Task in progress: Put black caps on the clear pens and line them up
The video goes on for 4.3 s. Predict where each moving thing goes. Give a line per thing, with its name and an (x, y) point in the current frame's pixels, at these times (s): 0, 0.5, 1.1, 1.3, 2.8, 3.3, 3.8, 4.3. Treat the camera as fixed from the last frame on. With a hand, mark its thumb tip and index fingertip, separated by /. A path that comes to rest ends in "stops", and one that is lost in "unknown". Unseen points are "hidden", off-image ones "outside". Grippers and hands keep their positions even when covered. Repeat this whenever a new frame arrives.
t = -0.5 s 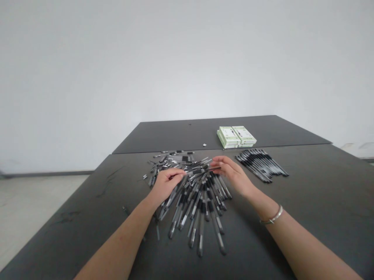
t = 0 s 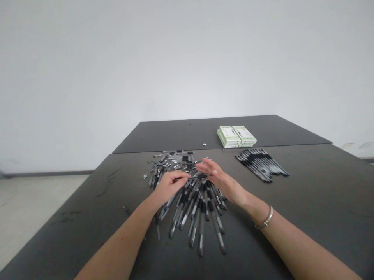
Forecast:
clear pen with black grip: (192, 177) (188, 171) (187, 169) (187, 169) hidden hidden (193, 174) (193, 176)
small silver pen tip: (205, 145) (205, 145) (203, 145) (203, 145) (211, 148) (214, 165) (215, 170) (212, 173)
left hand: (187, 178)/(192, 178) (182, 174)/(187, 173) stops
right hand: (212, 168)/(202, 160) (219, 160)/(214, 158) (203, 144)/(204, 141) (202, 145)/(204, 142) (210, 147)/(209, 150) (214, 167)/(211, 165) (214, 173)/(212, 171) (212, 176)/(209, 174)

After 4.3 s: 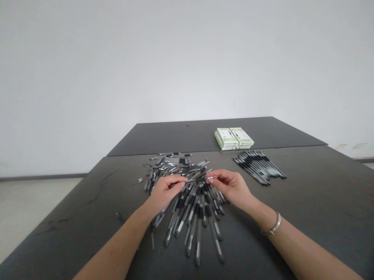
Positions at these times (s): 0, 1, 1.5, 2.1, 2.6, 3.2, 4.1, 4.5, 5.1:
clear pen with black grip: (189, 180) (191, 184) (190, 180) (190, 181) (190, 181) (188, 178) (180, 170) stops
left hand: (185, 183)/(190, 184) (188, 185)/(193, 187) (186, 183)/(191, 184) (186, 183)/(192, 183) (186, 184)/(192, 183) (183, 179)/(187, 180) (175, 170)/(178, 172) stops
right hand: (208, 180)/(206, 178) (208, 181)/(209, 188) (209, 180)/(209, 181) (208, 180)/(207, 179) (207, 180)/(208, 181) (208, 178)/(209, 177) (200, 182)/(198, 181) (189, 192)/(183, 192) (189, 190)/(186, 191)

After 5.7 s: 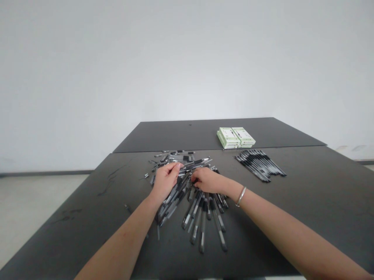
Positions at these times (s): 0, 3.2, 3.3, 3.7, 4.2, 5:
clear pen with black grip: (186, 164) hidden (195, 172) stops
black and clear pen cap: (193, 180) (220, 169) stops
right hand: (197, 183)/(193, 184) (217, 169)/(216, 169) stops

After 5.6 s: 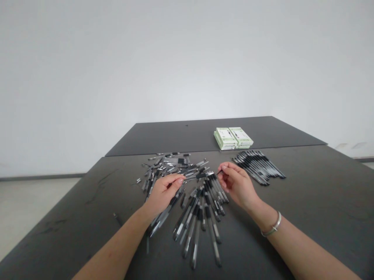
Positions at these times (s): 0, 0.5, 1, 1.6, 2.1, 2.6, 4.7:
black and clear pen cap: (220, 172) (221, 176) (220, 176) (212, 177) (215, 176) (213, 177) (216, 180)
right hand: (222, 167)/(221, 170) (210, 175)/(211, 177) (211, 174)/(213, 180) (210, 174)/(213, 184) (211, 178)/(209, 178) (211, 176)/(214, 189) (209, 181)/(209, 187)

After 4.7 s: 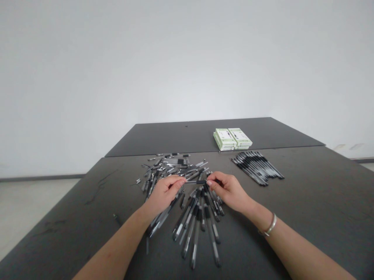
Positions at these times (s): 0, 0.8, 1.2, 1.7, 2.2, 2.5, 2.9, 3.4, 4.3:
clear pen with black grip: (189, 182) (187, 178) (187, 178) (188, 178) (189, 179) (188, 179) (189, 179) (188, 178) (175, 170)
black and clear pen cap: (215, 181) (212, 173) (214, 174) (213, 176) (211, 178) (211, 178) (210, 176) (210, 176) (199, 170)
left hand: (185, 181)/(188, 185) (180, 177)/(184, 180) (181, 177)/(184, 180) (183, 178)/(185, 181) (184, 179)/(187, 182) (183, 179)/(186, 183) (183, 178)/(186, 182) (181, 177)/(184, 181) (171, 169)/(175, 172)
right hand: (209, 182)/(208, 188) (217, 170)/(214, 171) (213, 174)/(210, 172) (211, 178)/(207, 173) (209, 179)/(205, 176) (208, 179)/(205, 176) (212, 176)/(208, 173) (212, 174)/(208, 173) (198, 172)/(194, 171)

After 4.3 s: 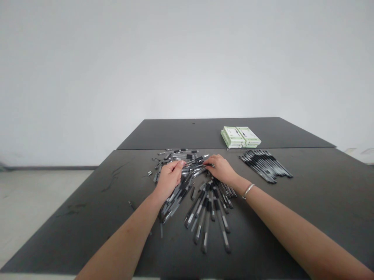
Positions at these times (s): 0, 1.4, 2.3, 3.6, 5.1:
clear pen with black grip: (188, 163) (190, 163) (200, 171) (207, 173) (252, 171)
black and clear pen cap: hidden (201, 178) (226, 167) (224, 170) (242, 163)
left hand: (185, 161)/(187, 165) (186, 162)/(188, 166) (193, 168)/(196, 173) (198, 171)/(200, 175) (200, 178)/(203, 180)
right hand: (207, 167)/(203, 166) (204, 183)/(203, 183) (228, 168)/(223, 165) (223, 172)/(219, 169) (241, 165)/(244, 169)

